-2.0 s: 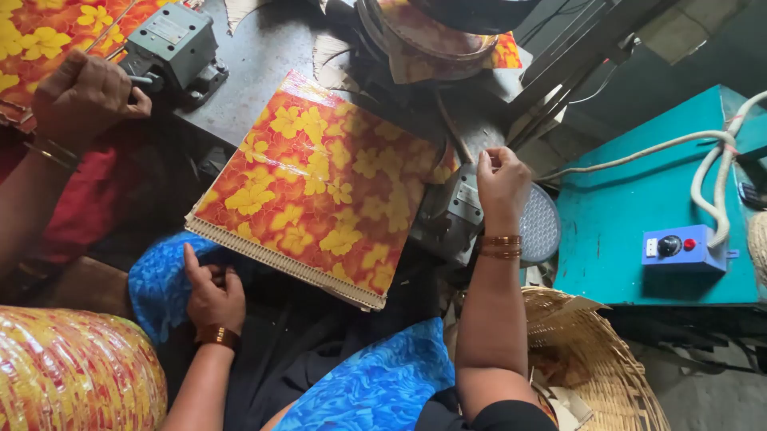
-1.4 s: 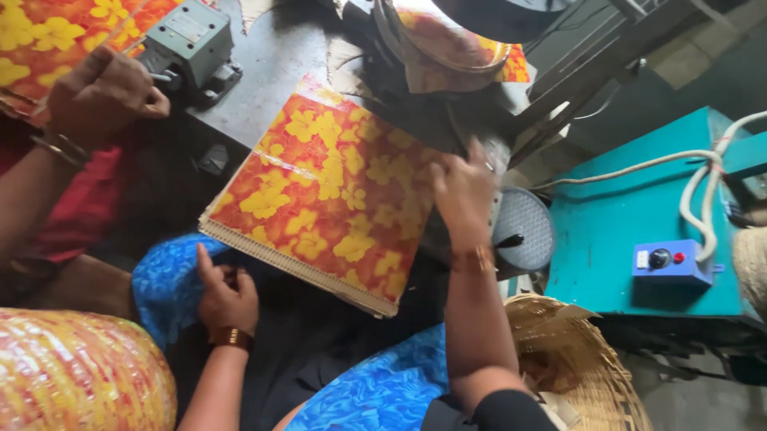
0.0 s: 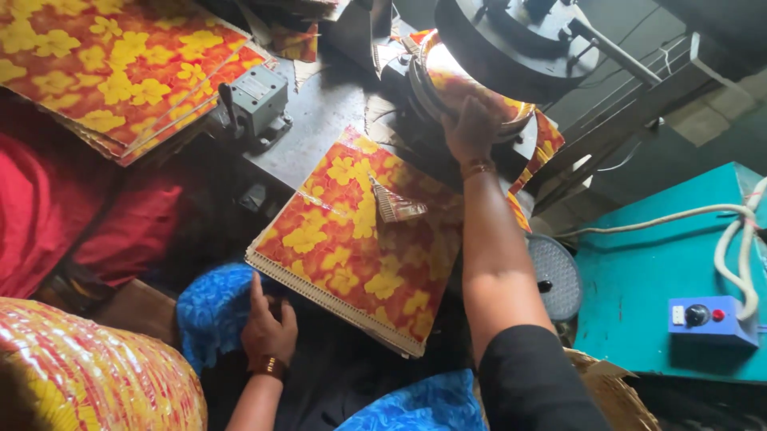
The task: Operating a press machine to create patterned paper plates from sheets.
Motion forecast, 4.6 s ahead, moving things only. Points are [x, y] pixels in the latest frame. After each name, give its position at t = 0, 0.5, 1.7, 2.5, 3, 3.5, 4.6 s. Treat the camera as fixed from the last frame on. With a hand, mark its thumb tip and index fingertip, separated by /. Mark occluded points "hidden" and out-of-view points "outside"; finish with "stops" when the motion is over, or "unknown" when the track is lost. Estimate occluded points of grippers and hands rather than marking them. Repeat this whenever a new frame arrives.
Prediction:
floral paper plate: [475, 86] [420, 124] outside outside hidden hidden hidden
floral paper sheet / plate: [360, 239] [360, 239] [360, 239] [360, 239] [383, 231] [380, 246] [376, 256]
stack of floral paper sheets: [360, 243] [360, 243] [360, 243] [360, 243] [380, 236] [376, 250] [364, 259]
left hand: [287, 301]/[251, 273] [285, 290]/[248, 268] [210, 308]/[176, 281] [229, 283]/[192, 265] [271, 258]/[253, 250] [251, 283]/[235, 279] [216, 333]/[237, 327]
right hand: [443, 117]/[465, 97] [418, 192]/[421, 190] outside [312, 359]/[300, 320] [435, 331]/[441, 317] [452, 327]/[461, 311] [448, 350]/[441, 318]

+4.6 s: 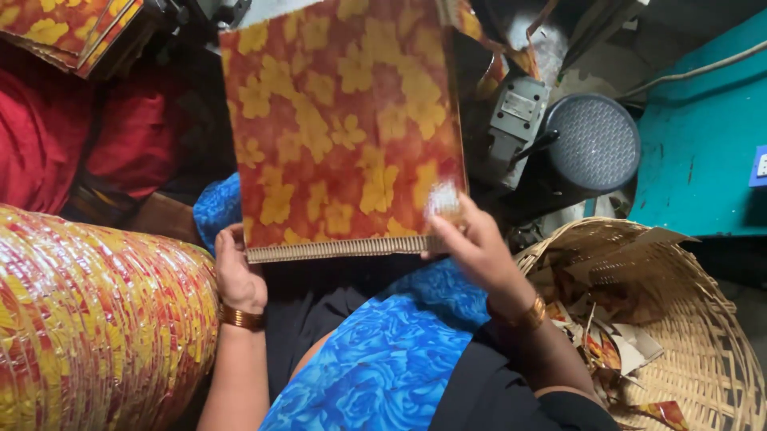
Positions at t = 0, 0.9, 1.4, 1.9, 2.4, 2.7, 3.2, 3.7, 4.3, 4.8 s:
floral paper sheet / plate: [344, 129] [305, 16] outside hidden hidden hidden outside stops
black press control lever: [539, 142] [539, 142] [539, 142] [539, 142] [539, 142] [520, 149] [491, 159] [466, 167] [465, 163] [461, 161]
left hand: [219, 234]/[240, 227] [253, 237]/[269, 221] [265, 231]/[273, 221] [261, 229]/[269, 219] [261, 229]/[269, 219] [288, 227]/[269, 214] [283, 232]/[264, 219] stops
right hand: [437, 222]/[431, 192] [434, 74]/[428, 60] outside outside unknown

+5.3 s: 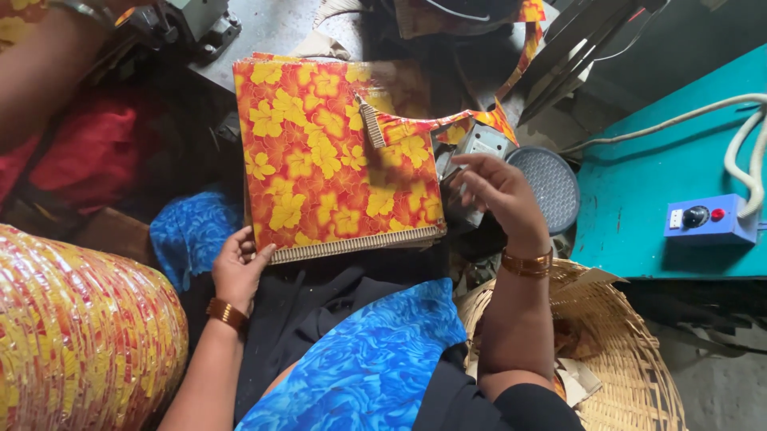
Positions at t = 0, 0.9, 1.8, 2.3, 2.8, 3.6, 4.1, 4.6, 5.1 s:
floral paper sheet / plate: [340, 158] [316, 178] [325, 183] [317, 145] [315, 165] [323, 181] [337, 186] [322, 190] [325, 181]
stack of floral paper sheets: [340, 162] [321, 173] [327, 178] stops
black press control lever: [453, 182] [521, 190] stops
left hand: [272, 247]/[256, 229] [215, 258]/[217, 247] [218, 251]/[226, 251] [210, 246]/[223, 223] [237, 250]/[227, 233] [218, 258]/[209, 255] [254, 254]/[243, 270] [223, 253]/[219, 261] [237, 251]/[225, 262]
right hand: [469, 176]/[456, 161] [400, 185]/[407, 178] [404, 192]/[393, 182] [426, 186]/[398, 176] [465, 163]/[471, 153] [503, 119]/[505, 117] [500, 120]/[505, 119] [496, 121]/[501, 122] [471, 151]/[485, 147]

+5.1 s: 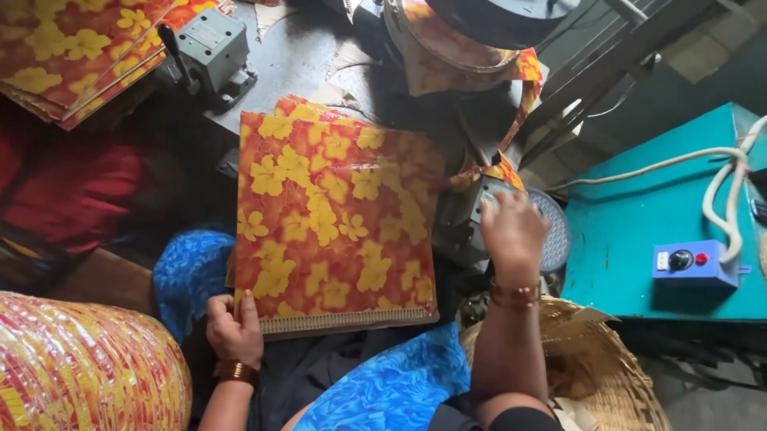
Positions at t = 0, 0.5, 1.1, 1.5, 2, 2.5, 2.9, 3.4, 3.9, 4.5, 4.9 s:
floral paper sheet / plate: [461, 48] [453, 37] [310, 99] outside outside stops
floral paper sheet / plate: [336, 221] [334, 224] [342, 228] [334, 228] [331, 241] [353, 160] [342, 175] [433, 71] [477, 48] [470, 47] [464, 59]
black press control lever: [537, 242] [537, 242] [537, 242] [537, 242] [537, 242] [537, 242] [537, 242] [537, 242] [537, 242] [537, 242] [501, 235]
left hand: [250, 293]/[236, 305] [254, 287]/[241, 296] [279, 266]/[272, 269] [276, 265]/[273, 259] [276, 268]/[274, 270] [227, 249]/[242, 259] [244, 271]/[245, 264] [277, 283]/[252, 258] [281, 283]/[254, 262] [278, 282]/[249, 260] [289, 273]/[256, 253]
right hand: [480, 196]/[493, 191] [427, 61]/[441, 48] [404, 180]/[413, 171] outside [247, 384]/[170, 365] [463, 181]/[455, 170] [443, 222]/[434, 206] [460, 136]/[458, 130] [441, 78]/[441, 78] [429, 75]/[418, 79] [519, 155]/[531, 141]

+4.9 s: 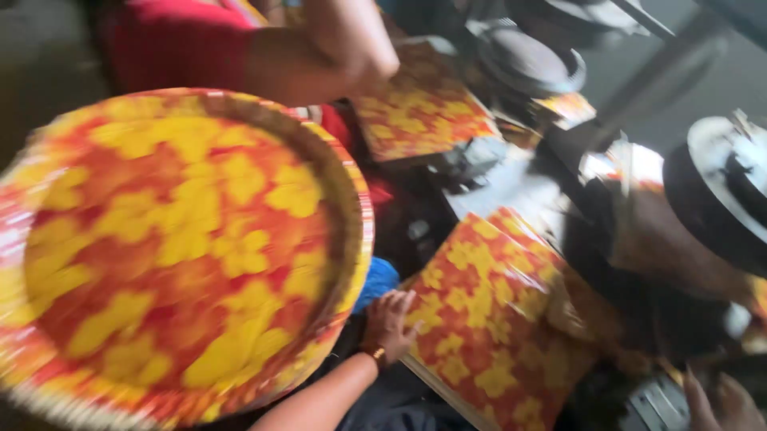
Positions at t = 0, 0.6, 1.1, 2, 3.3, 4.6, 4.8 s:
curved floral paper trim strip: [676, 373] [676, 373] [676, 373] [676, 373] [646, 365] outside outside
black press control lever: [625, 419] [592, 388] [585, 390] [594, 384] [635, 428] stops
left hand: [419, 321]/[410, 289] [410, 311]/[403, 279] [398, 314]/[393, 281] [410, 312]/[401, 278] [397, 311]/[392, 279] stops
right hand: [677, 371]/[697, 367] [599, 395]/[598, 378] [584, 400]/[586, 383] [600, 401]/[602, 383] [665, 364]/[657, 362] outside outside

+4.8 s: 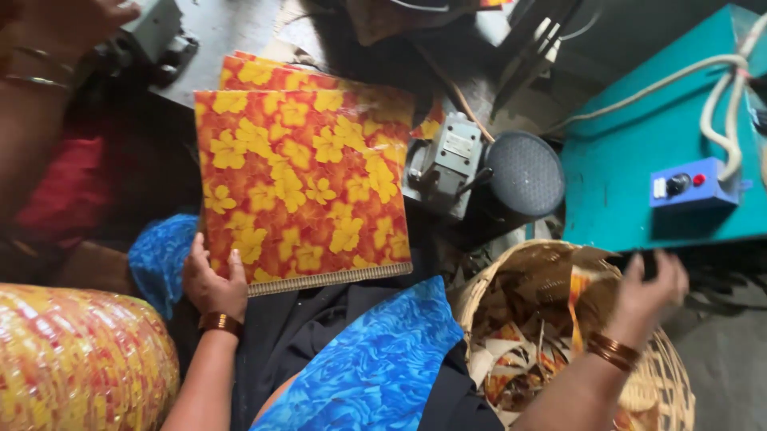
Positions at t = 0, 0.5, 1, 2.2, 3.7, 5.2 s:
left hand: [235, 253]/[198, 234] [227, 255]/[191, 237] [226, 254]/[198, 239] [227, 250]/[203, 236] [233, 246]/[208, 232] [242, 243]/[221, 230]
right hand: [635, 264]/[654, 258] [480, 106]/[481, 98] [481, 83]/[480, 83] [478, 87]/[475, 91] [384, 26]/[381, 30] [390, 96]/[405, 30]

